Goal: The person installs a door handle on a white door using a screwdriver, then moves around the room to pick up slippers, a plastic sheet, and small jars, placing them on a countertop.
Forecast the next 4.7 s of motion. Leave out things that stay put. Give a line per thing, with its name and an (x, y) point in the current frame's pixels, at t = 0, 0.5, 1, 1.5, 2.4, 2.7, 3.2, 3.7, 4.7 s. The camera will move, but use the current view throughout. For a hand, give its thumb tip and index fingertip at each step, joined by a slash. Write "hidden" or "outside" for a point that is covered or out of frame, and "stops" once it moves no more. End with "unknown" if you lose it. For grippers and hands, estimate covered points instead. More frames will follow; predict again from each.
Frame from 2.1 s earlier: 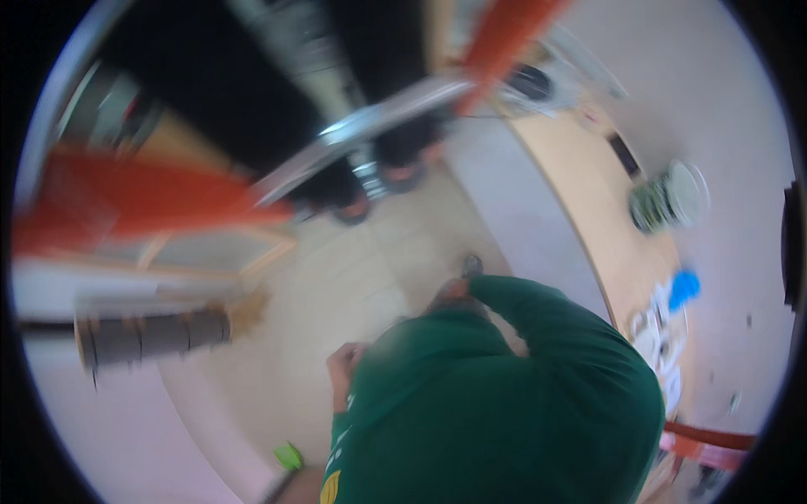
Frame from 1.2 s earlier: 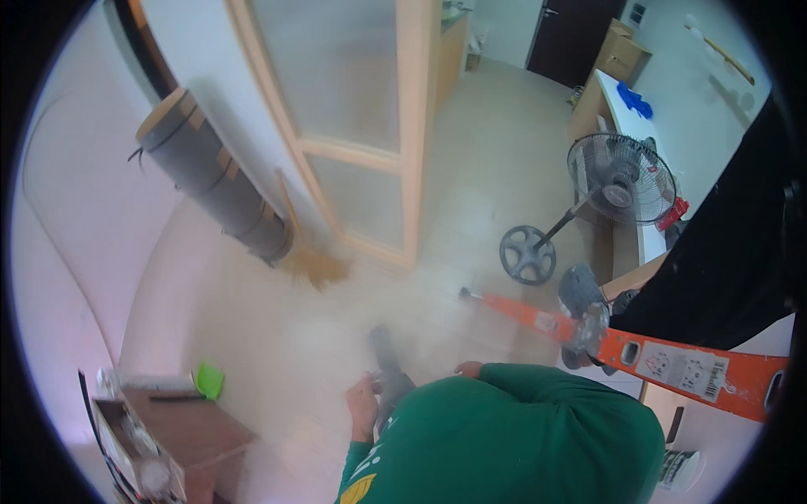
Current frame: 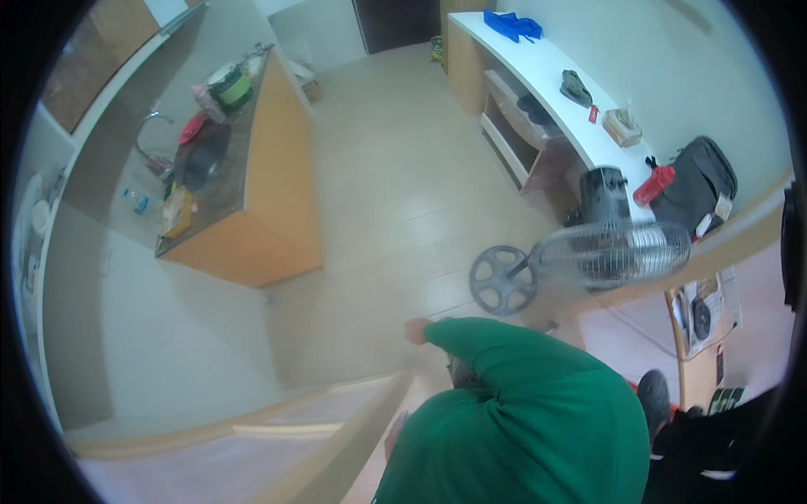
pair of dark gray clogs: (537, 113) (537, 113) (537, 113) (537, 113) (424, 55) (401, 51) (395, 22) (392, 34) (386, 6)
left hand: (401, 429)/(397, 416) (364, 315)/(364, 314) (362, 157)/(362, 157) (340, 202)/(337, 214) (356, 163)/(355, 174) (331, 157)/(334, 165) (336, 154)/(338, 158) (334, 91)/(335, 97) (347, 44)/(348, 50)
right hand: (408, 338)/(414, 337) (442, 284)/(447, 282) (516, 149)/(532, 161) (537, 145)/(548, 153) (438, 79)/(435, 71) (417, 68)/(416, 61) (401, 31)/(403, 31) (406, 37)/(406, 39) (394, 15)/(395, 13)

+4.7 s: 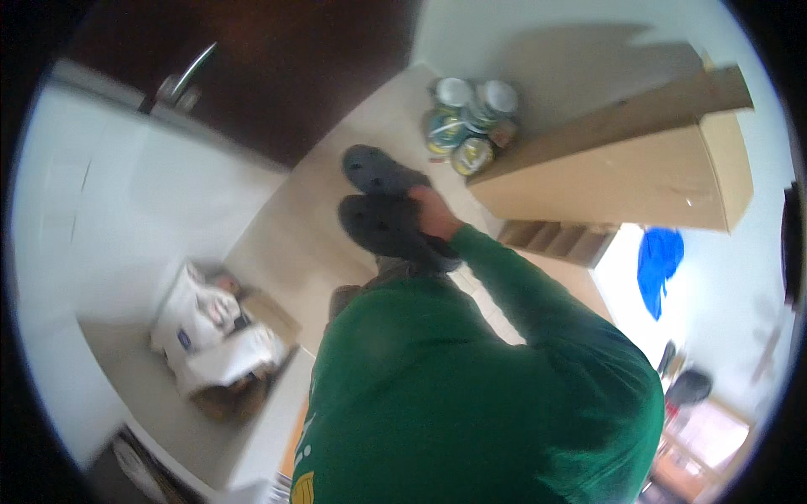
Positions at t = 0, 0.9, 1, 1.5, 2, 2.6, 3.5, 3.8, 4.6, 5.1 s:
pair of dark gray clogs: (395, 209) (462, 310) (462, 323) (477, 375) (506, 418) (554, 414) (610, 335) stops
paint-splattered wooden stool: (601, 330) (601, 330) (601, 330) (601, 330) (601, 330) (601, 330) (601, 330) (605, 328) (610, 310) (590, 320)
left hand: (343, 324)/(343, 315) (315, 190)/(315, 191) (345, 185)/(350, 184) (490, 242)/(489, 234) (617, 361)/(617, 358) (638, 384)/(642, 388) (649, 382)/(647, 382) (645, 385)/(644, 386) (650, 385)/(647, 391) (652, 379)/(649, 384)
right hand: (422, 213)/(414, 194) (463, 321)/(462, 328) (461, 333)/(458, 337) (473, 381)/(466, 385) (501, 425)/(496, 428) (552, 420)/(550, 422) (612, 354)/(609, 354) (622, 360)/(615, 352) (609, 349)/(605, 333) (571, 371)/(567, 361)

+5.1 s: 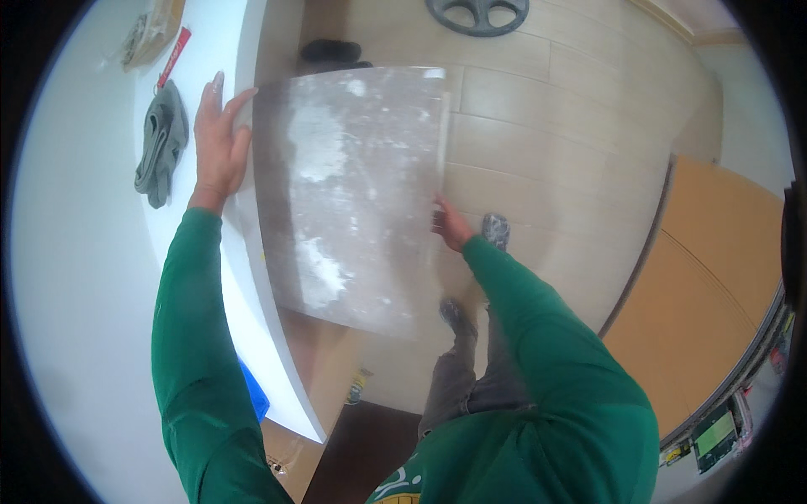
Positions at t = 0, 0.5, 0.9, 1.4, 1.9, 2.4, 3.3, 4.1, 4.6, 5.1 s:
paint-splattered wooden stool: (353, 199) (425, 212) (415, 230) (444, 256) (433, 304) (389, 353) (355, 428) stops
white right-hinged cabinet door: hidden hidden hidden hidden hidden (671, 502) outside outside outside outside
left hand: (241, 129)/(251, 91) (367, 279)/(337, 265) (353, 318)/(339, 304) (367, 338)/(345, 320) (337, 348)/(320, 325) (346, 373)/(327, 356) outside outside (397, 415)/(400, 401) (401, 445)/(407, 434)
right hand: (437, 199)/(428, 198) (497, 243)/(478, 234) (451, 279)/(439, 268) (455, 304)/(449, 292) (428, 337)/(427, 325) (477, 399)/(481, 395) outside outside (504, 462)/(516, 459) outside

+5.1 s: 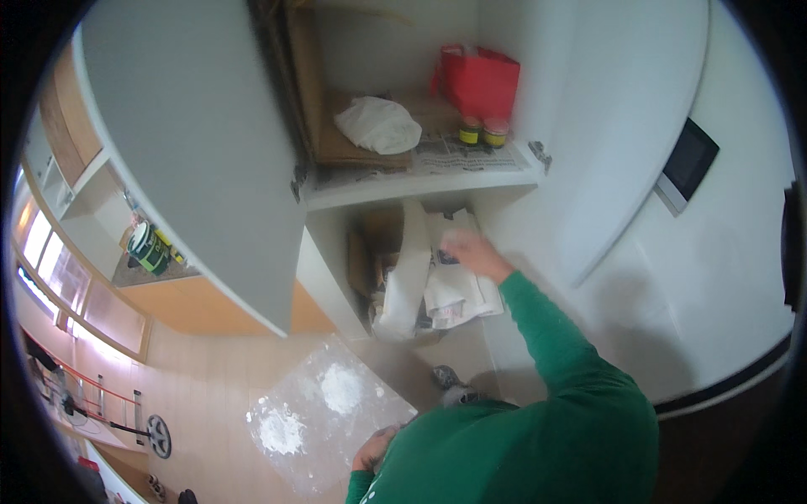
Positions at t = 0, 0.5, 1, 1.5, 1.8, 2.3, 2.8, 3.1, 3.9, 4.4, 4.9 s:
small can with pink lid: (496, 132) (494, 134) (492, 136) (485, 150) (439, 231) (326, 326) (302, 385) (299, 380) (303, 377) (326, 392) (294, 461)
small can with gold lid: (469, 130) (469, 130) (466, 135) (410, 253) (364, 409) (312, 461) hidden hidden (209, 481) (214, 484) (189, 456)
left hand: (396, 430)/(403, 428) (439, 204)/(423, 179) (476, 150)/(458, 131) (428, 272)/(397, 244) (386, 412)/(351, 397) (338, 458)/(313, 450) (301, 453)/(277, 443) (273, 460)/(251, 445) (234, 489)/(214, 476) (237, 489)/(220, 476) (207, 471)/(198, 455)
right hand: (446, 248)/(449, 242) (486, 144)/(510, 124) (487, 147)/(503, 131) (471, 159)/(489, 149) (431, 249)/(436, 220) (330, 349)/(317, 310) (309, 399)/(293, 366) (296, 399)/(304, 362) (299, 398)/(310, 366) (319, 410)/(332, 380) (281, 468)/(311, 450)

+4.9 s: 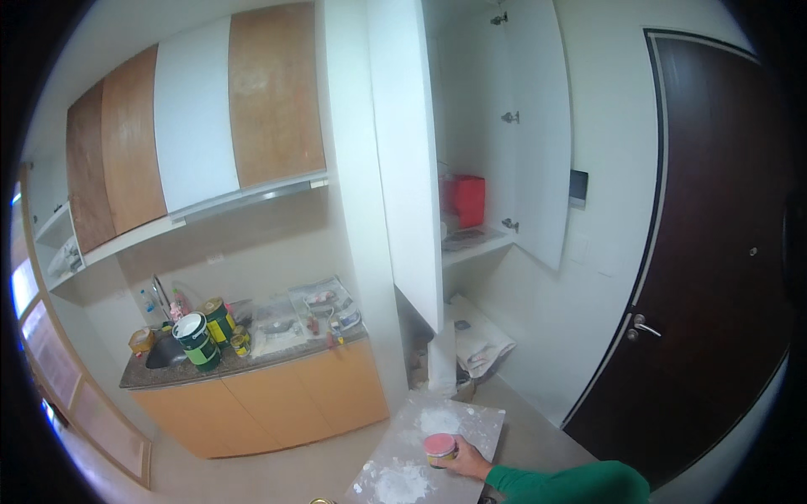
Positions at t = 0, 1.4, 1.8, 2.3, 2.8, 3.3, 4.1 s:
small can with pink lid: (440, 450) (290, 374) (255, 358) (230, 312) (229, 308) (229, 313) (235, 301)
small can with gold lid: (324, 500) (218, 395) (205, 365) (210, 329) (228, 322) (229, 328) (222, 325)
left hand: outside (236, 421)/(223, 408) (224, 390)/(216, 378) (231, 351)/(223, 341) (244, 345)/(230, 336) (246, 348)/(234, 344) (238, 346)/(230, 344)
right hand: (433, 461)/(446, 438) (303, 399)/(314, 385) (273, 383)/(287, 369) (244, 333)/(257, 319) (237, 330)/(240, 315) (247, 341)/(240, 326) (245, 331)/(245, 319)

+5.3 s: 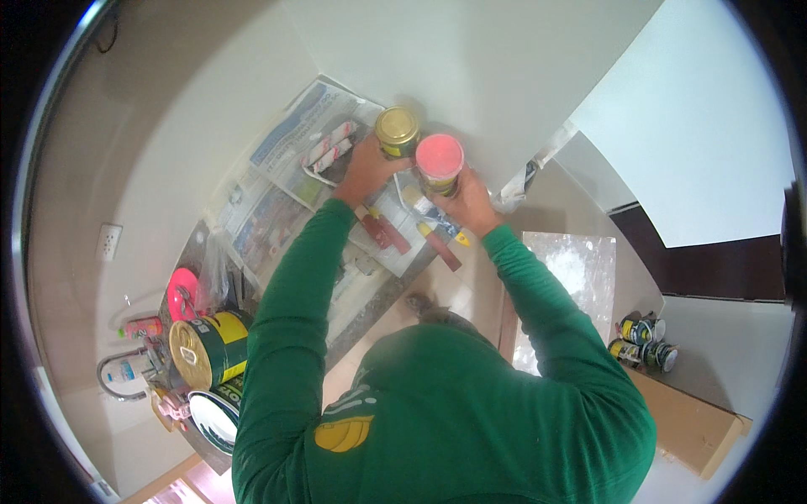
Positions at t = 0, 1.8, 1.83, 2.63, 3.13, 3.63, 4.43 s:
small can with gold lid: (397, 131) (416, 169) (416, 169) hidden hidden hidden hidden
left hand: (413, 162)/(400, 131) (419, 382)/(423, 376) (427, 382)/(431, 375) (540, 416)/(533, 408) (606, 372)/(594, 369) (630, 307)/(623, 307) (607, 184)/(589, 178)
right hand: (435, 195)/(451, 165) (486, 438)/(490, 433) (485, 442)/(488, 438) (561, 411)/(558, 408) (611, 383)/(611, 378) (637, 312)/(632, 306) (609, 88)/(596, 56)

